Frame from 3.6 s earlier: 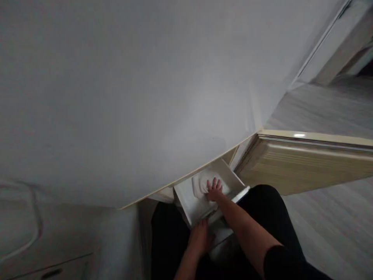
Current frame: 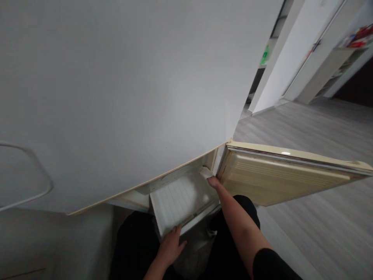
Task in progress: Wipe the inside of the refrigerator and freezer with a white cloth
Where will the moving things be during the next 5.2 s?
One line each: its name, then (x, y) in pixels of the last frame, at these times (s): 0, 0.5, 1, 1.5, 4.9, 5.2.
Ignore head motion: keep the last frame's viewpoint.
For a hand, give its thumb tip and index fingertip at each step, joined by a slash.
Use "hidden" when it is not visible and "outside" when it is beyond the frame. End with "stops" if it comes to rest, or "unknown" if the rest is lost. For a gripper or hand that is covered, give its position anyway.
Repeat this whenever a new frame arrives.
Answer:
white cloth: hidden (206, 175) (213, 188) hidden hidden (134, 263)
left hand: (182, 244)/(181, 228) (182, 237)/(183, 226) (180, 234)/(180, 222) (170, 222)/(168, 218) (166, 235)/(163, 225) (163, 244)/(165, 235)

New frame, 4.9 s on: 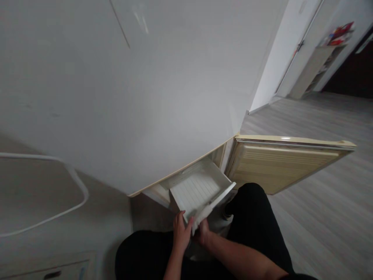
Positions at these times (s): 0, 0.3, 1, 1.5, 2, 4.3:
white cloth: hidden (168, 244) (174, 223) (176, 212) (181, 224) (177, 208)
white plastic freezer drawer: (201, 191) (200, 193) (201, 193) (201, 193) (195, 185) (191, 171)
left hand: (191, 219)/(186, 213) (190, 225)/(190, 220) unknown

